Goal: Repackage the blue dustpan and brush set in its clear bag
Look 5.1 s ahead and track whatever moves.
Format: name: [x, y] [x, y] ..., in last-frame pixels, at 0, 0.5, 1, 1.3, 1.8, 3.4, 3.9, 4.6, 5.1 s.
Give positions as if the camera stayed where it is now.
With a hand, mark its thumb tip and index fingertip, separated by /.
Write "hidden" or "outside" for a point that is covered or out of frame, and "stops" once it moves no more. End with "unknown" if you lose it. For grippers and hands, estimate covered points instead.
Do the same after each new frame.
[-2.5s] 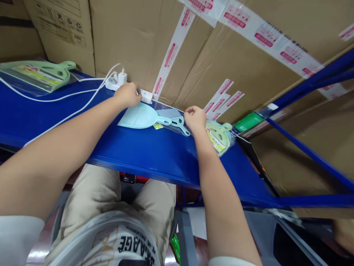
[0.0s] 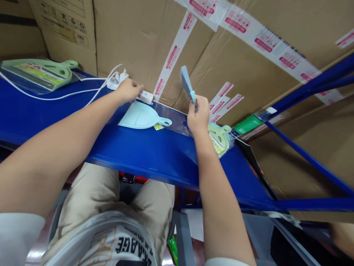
light blue dustpan: [141, 117] [141, 117] [141, 117] [141, 117] [141, 117] [141, 121] [142, 119] [154, 101] [155, 102]
light blue hand brush: [189, 86] [154, 102] [147, 100] [144, 110] [143, 115] [142, 112] [141, 113] [155, 104] [157, 106]
left hand: [143, 87]/[142, 93] [152, 94]/[154, 92] [142, 94]/[142, 90] [138, 104]/[138, 100] [138, 108]/[138, 106] [137, 107]/[137, 104] [139, 109]/[140, 104] [151, 101]/[150, 98] [156, 100]/[155, 97]
right hand: [189, 105]/[183, 100] [168, 114]/[159, 111] [165, 116]/[163, 113] [163, 122]/[162, 120] [159, 126]/[161, 123] [158, 121]/[160, 121] [155, 121]/[158, 122] [163, 111]/[166, 114] [163, 114]/[168, 116]

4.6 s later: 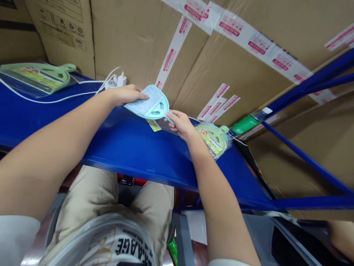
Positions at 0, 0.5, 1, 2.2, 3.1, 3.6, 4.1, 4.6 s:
light blue dustpan: [150, 103] [153, 105] [153, 105] [140, 94] [145, 100] [152, 96] [155, 99] [154, 101]
light blue hand brush: [153, 106] [155, 108] [155, 108] [143, 97] [148, 103] [154, 98] [158, 101] [157, 104]
clear plastic bag: [165, 126] [165, 126] [165, 126] [170, 122] [173, 121] [171, 112] [174, 113] [171, 115]
left hand: [149, 103]/[148, 100] [154, 102]/[152, 99] [153, 102]/[152, 98] [138, 93]/[136, 89] [142, 97]/[141, 95] [146, 92]/[147, 90] [149, 93]/[148, 93] [149, 96]/[147, 95]
right hand: [161, 113]/[164, 116] [161, 115]/[166, 118] [169, 123]/[167, 118] [180, 113]/[181, 114] [180, 111]/[181, 110] [181, 106]/[178, 104] [180, 106]/[174, 105] [177, 109]/[172, 105]

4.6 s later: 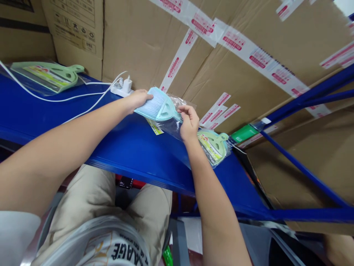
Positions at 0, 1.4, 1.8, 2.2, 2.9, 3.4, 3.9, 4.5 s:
light blue dustpan: [158, 106] [159, 101] [159, 101] [164, 109] [167, 113] [172, 109] [176, 107] [175, 108]
light blue hand brush: [160, 108] [161, 104] [162, 104] [166, 111] [169, 114] [174, 110] [179, 109] [177, 109]
clear plastic bag: [173, 120] [171, 111] [170, 111] [166, 114] [168, 117] [172, 113] [177, 112] [176, 112]
left hand: [153, 100]/[151, 99] [154, 96]/[152, 96] [155, 94]/[152, 96] [154, 90]/[151, 95] [153, 107]/[152, 100] [158, 112]/[157, 104] [151, 116]/[147, 107] [152, 127]/[155, 116]
right hand: [180, 114]/[175, 110] [181, 114]/[182, 117] [180, 112]/[182, 116] [185, 113]/[187, 116] [187, 117]/[189, 118] [193, 116]/[192, 117] [197, 119]/[195, 115] [195, 119]/[195, 117]

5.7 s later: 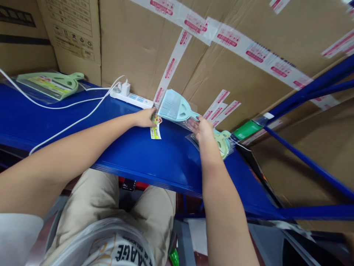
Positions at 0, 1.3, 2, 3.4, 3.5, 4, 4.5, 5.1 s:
light blue dustpan: [176, 107] [178, 108] [165, 114] [163, 115] [163, 115] [162, 116] [166, 112] [165, 113]
light blue hand brush: [178, 109] [180, 110] [168, 115] [165, 115] [166, 115] [164, 116] [169, 112] [168, 114]
clear plastic bag: [177, 111] [179, 112] [167, 118] stops
yellow paper label: [156, 128] [153, 126] [145, 108] [143, 115] [145, 114] [150, 112] [156, 109] [159, 109]
left hand: [155, 127]/[159, 116] [157, 119]/[155, 113] [154, 98]/[150, 93] [149, 107]/[146, 98] [149, 106]/[147, 97] [153, 102]/[148, 95] [155, 108]/[151, 92] [154, 107]/[152, 91]
right hand: [197, 117]/[196, 115] [198, 118]/[198, 116] [188, 116]/[188, 116] [185, 115]/[185, 116] stops

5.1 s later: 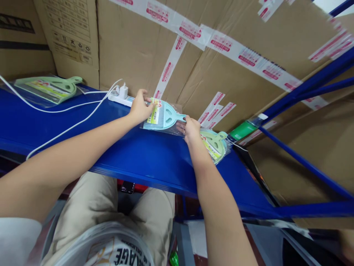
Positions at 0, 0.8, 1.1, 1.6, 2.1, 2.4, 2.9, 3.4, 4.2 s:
yellow paper label: [155, 112] [158, 115] [159, 116] [160, 118] [157, 117] [158, 118] [158, 120] [158, 119] [163, 114]
left hand: [152, 110]/[150, 94] [152, 110]/[155, 96] [154, 111]/[157, 97] [155, 113]/[161, 99] [154, 112]/[159, 99] [155, 112]/[160, 99] [155, 114]/[163, 102] [155, 113]/[161, 101] [152, 101]/[150, 94]

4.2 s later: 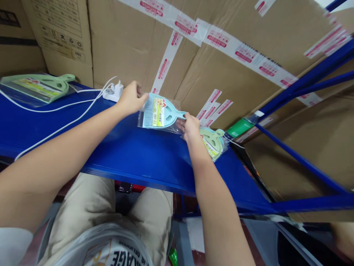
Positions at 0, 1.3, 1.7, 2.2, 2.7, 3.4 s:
light blue dustpan: [162, 112] [171, 112] [177, 123] [203, 147] [205, 145] [205, 145]
light blue hand brush: [165, 113] [173, 114] [180, 124] [205, 146] stops
clear plastic bag: [161, 115] [168, 114] [173, 125] [201, 149] [205, 147] [205, 147]
yellow paper label: [159, 112] [169, 113] [177, 124] [204, 150] [204, 153] [204, 153]
left hand: [149, 99]/[146, 92] [145, 107]/[145, 107] [143, 112]/[146, 111] [145, 119]/[149, 122] stops
right hand: [184, 114]/[183, 115] [191, 117]/[189, 116] [194, 122]/[195, 122] [212, 132]/[216, 134] [203, 126]/[198, 128] [168, 136]/[169, 143]

